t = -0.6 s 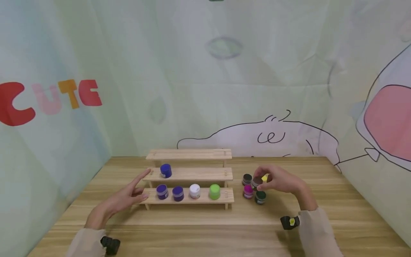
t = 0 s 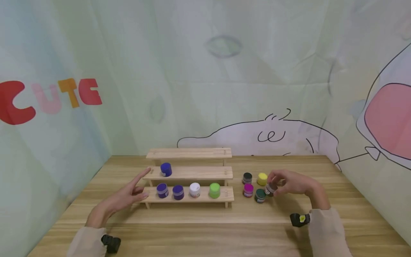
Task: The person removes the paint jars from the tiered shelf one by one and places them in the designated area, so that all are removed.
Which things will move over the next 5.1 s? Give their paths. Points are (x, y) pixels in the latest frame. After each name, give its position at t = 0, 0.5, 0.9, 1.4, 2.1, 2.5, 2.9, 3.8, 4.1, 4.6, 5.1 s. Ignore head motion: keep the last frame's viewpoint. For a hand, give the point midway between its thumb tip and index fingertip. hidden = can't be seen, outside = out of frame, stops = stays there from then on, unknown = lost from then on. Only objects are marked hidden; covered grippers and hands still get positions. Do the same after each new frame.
blue paint jar: (166, 169) (166, 169) (166, 169) (166, 169) (166, 169) (166, 169) (166, 169) (177, 172) (187, 171) (210, 171) (230, 173)
right hand: (261, 189) (265, 191) (260, 185) (242, 171) (203, 160) (181, 161) (160, 164) (166, 171) (176, 170) (199, 171) (219, 172)

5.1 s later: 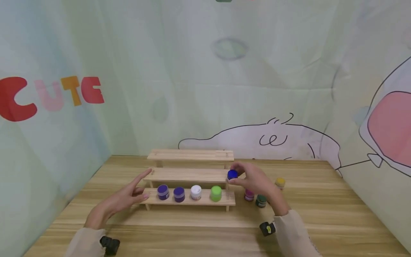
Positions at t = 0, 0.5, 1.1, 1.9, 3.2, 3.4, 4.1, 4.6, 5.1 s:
blue paint jar: (232, 176) (256, 178) (278, 184) (288, 195) stops
light green paint jar: (216, 193) (216, 193) (216, 193) (216, 193) (216, 193) (216, 193) (224, 195) (241, 199) (251, 210)
right hand: (221, 175) (244, 179) (266, 184) (277, 187) (208, 185) (205, 190) (213, 195) (230, 198) (240, 208)

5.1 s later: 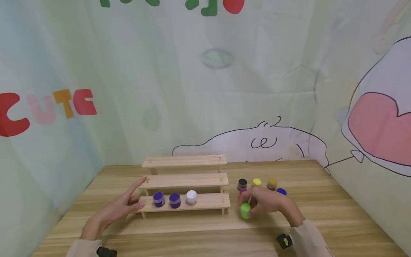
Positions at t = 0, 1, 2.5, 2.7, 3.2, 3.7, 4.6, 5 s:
white paint jar: (191, 197) (191, 197) (191, 197) (192, 199) (199, 201) (212, 200) (240, 203) (256, 205)
right hand: (235, 210) (233, 206) (181, 196) (182, 198) (189, 202) (203, 200) (229, 203) (244, 205)

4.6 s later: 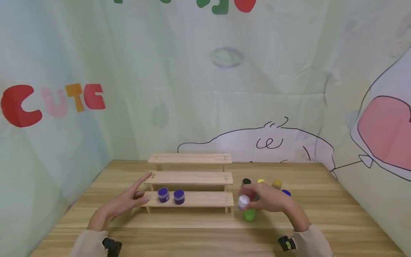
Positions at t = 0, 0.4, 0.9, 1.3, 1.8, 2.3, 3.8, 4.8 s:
white paint jar: (243, 202) (259, 205) (263, 211) stops
dark purple paint jar: (179, 197) (179, 197) (179, 197) (179, 197) (179, 197) (179, 197) (177, 197) (201, 200)
right hand: (233, 202) (247, 204) (253, 211) (254, 210) (251, 206) (230, 197) (168, 196) (191, 198)

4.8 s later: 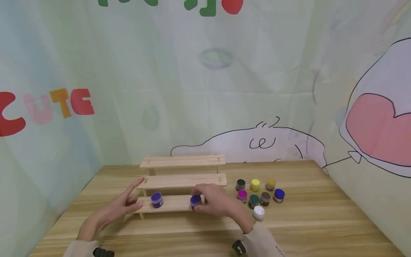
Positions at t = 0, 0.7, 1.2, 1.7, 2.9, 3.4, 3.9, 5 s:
dark purple paint jar: (196, 203) (237, 198) (261, 199) (272, 207) (272, 211) stops
purple paint jar: (157, 200) (157, 200) (157, 200) (157, 200) (157, 200) (157, 200) (157, 200) (174, 200)
right hand: (186, 202) (226, 197) (249, 200) (260, 207) (232, 194) (190, 190) (161, 193) (165, 199)

